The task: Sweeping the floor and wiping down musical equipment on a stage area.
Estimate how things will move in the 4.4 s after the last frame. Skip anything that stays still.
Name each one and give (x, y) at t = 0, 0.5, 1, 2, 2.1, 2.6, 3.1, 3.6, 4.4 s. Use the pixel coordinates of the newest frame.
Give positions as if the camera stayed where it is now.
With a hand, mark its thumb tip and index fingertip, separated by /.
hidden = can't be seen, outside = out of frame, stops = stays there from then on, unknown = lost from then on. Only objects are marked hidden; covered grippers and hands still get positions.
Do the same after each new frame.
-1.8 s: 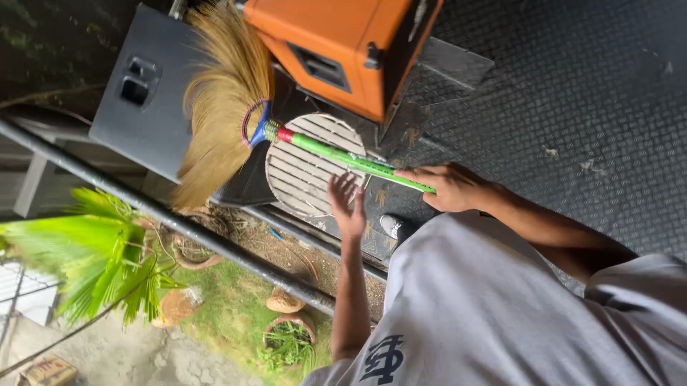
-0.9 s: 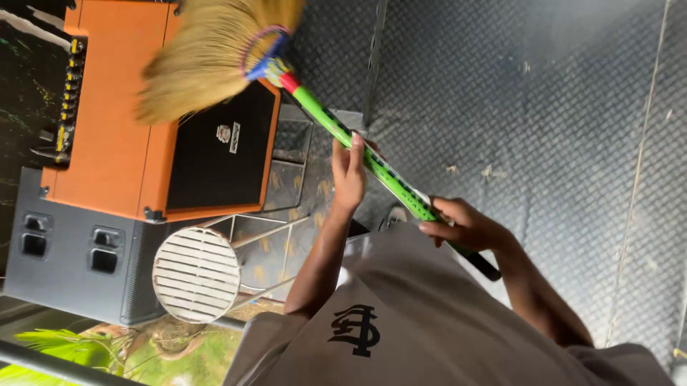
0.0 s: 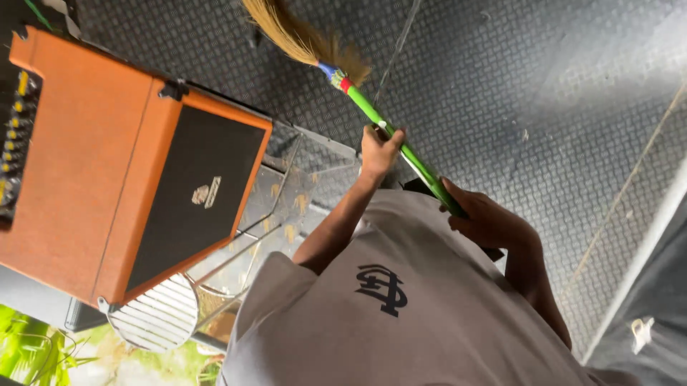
straw broom with green handle: (347, 86) (354, 5) outside outside outside (388, 81) outside (383, 70) outside
left hand: (401, 133)/(386, 137) (423, 40)/(404, 45) (390, 44)/(364, 51) (387, 34)/(379, 46) (400, 20)/(392, 33) (452, 35)/(445, 46) (480, 79)/(471, 89) (449, 45)/(440, 54) outside
right hand: (448, 225)/(439, 180) (491, 71)/(475, 45) outside outside outside (430, 40)/(430, 41) outside (426, 14)/(421, 22) outside

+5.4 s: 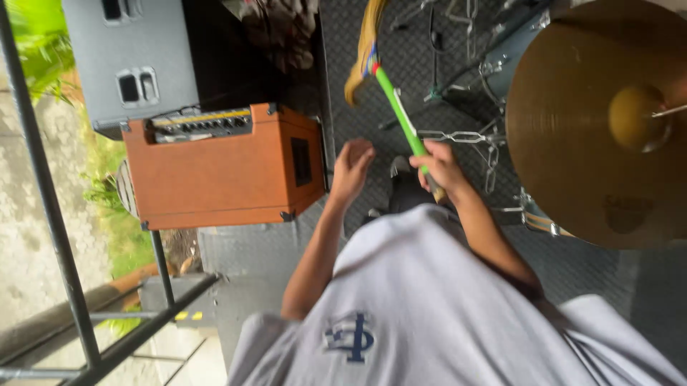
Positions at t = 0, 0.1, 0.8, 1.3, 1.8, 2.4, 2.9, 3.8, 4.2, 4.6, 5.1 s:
straw broom with green handle: (377, 70) (395, 37) outside outside outside outside (364, 44) (390, 69) (376, 96) (362, 125) (372, 132)
left hand: (370, 154)/(366, 144) (382, 123)/(377, 116) outside outside outside (348, 50)/(345, 53) (355, 96)/(352, 96) (386, 144)/(383, 142) (371, 149)/(368, 148) (364, 178)/(362, 175) (370, 193)/(368, 191)
right hand: (413, 160)/(420, 161) (421, 128)/(426, 128) (391, 2)/(397, 2) outside outside outside (391, 70)/(393, 67) (402, 87)/(402, 86) (380, 113)/(381, 102) (384, 169)/(384, 159) (378, 154)/(377, 136)

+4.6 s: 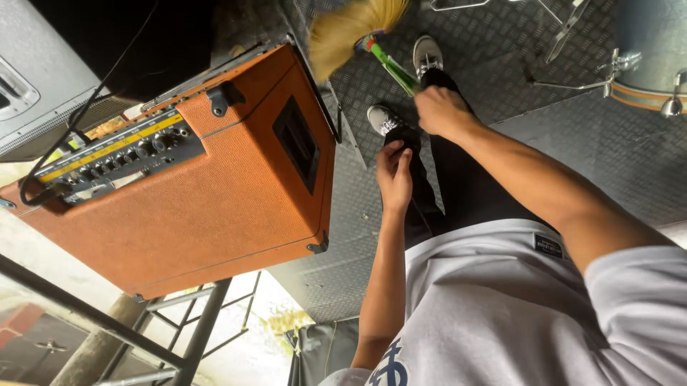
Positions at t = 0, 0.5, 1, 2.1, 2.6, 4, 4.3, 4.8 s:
straw broom with green handle: (371, 46) (388, 48) (419, 102) (468, 194) (415, 227) (485, 237) (555, 211) (489, 253)
left hand: (406, 150)/(398, 142) (414, 161)/(408, 154) (418, 155)/(410, 146) (451, 255)/(444, 246) (438, 276)/(432, 268) (519, 261)/(509, 252) (500, 266)/(494, 259) (513, 265)/(508, 258)
right hand: (427, 115)/(422, 96) (406, 83)/(397, 53) (469, 150)/(461, 134) (509, 229)/(509, 215) (448, 244)/(442, 235) (549, 256)/(533, 243) (569, 242)/(571, 232) (547, 270)/(537, 245)

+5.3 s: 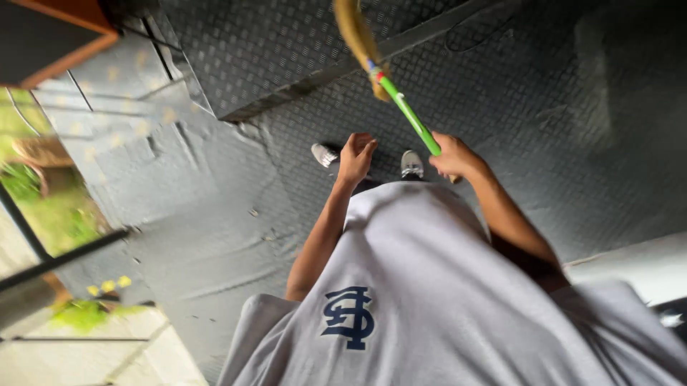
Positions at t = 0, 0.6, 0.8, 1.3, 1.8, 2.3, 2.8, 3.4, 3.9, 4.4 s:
straw broom with green handle: (381, 77) (420, 124) (368, 124) (257, 162) (203, 178) (234, 164) (141, 217) (118, 167) (129, 223) (122, 258)
left hand: (374, 143)/(370, 138) (369, 179)/(362, 175) (348, 181)/(341, 179) (282, 234)/(283, 232) (258, 219)/(259, 217) (236, 206)/(237, 204) (186, 259)/(189, 257) (147, 237)/(151, 235) (139, 226)/(145, 225) (149, 255)/(154, 254)
right hand: (432, 161)/(422, 142) (449, 174)/(454, 172) (402, 166)/(407, 166) (269, 184)/(272, 183) (244, 197)/(240, 187) (256, 177)/(262, 179) (155, 218)/(158, 219) (139, 178)/(144, 177) (128, 206)/(131, 206) (139, 238)/(142, 236)

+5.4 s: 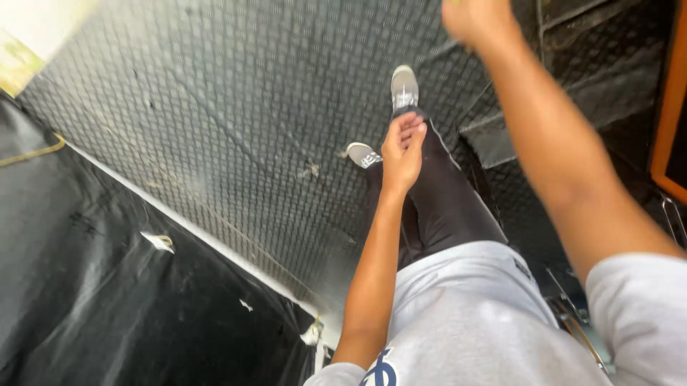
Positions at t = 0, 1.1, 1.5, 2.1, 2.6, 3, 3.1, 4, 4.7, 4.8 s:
straw broom with green handle: hidden outside outside (438, 114) outside outside outside outside outside outside
left hand: (420, 130)/(412, 119) (279, 44)/(277, 34) (352, 76)/(352, 63) (386, 83)/(390, 68) outside (303, 26)/(301, 21) (307, 39)/(308, 32) (331, 346)/(338, 340) (407, 381)/(408, 372) outside/(412, 381)
right hand: (452, 24)/outside outside (386, 103)/(403, 76) (416, 111)/(418, 115) outside (328, 104)/(331, 96) (326, 119)/(334, 108) (270, 381)/(284, 367) outside outside

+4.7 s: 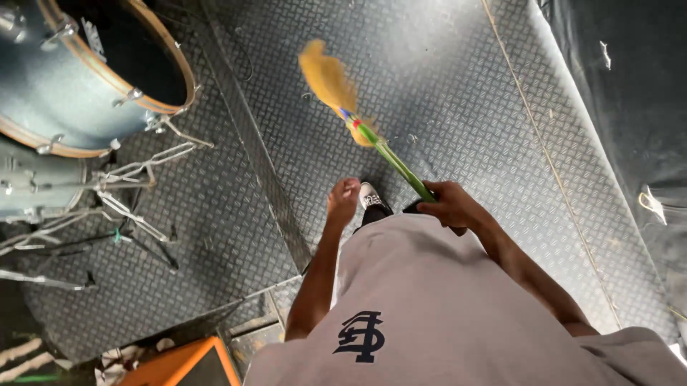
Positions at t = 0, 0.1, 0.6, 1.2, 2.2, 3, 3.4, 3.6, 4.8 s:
straw broom with green handle: (357, 124) (347, 106) outside outside outside outside outside outside outside
left hand: (358, 182)/(356, 181) (354, 167)/(352, 166) (356, 35)/(362, 42) outside outside outside outside outside outside
right hand: (419, 207)/(415, 190) (414, 192)/(410, 171) (399, 31)/(393, 10) outside outside outside outside outside outside

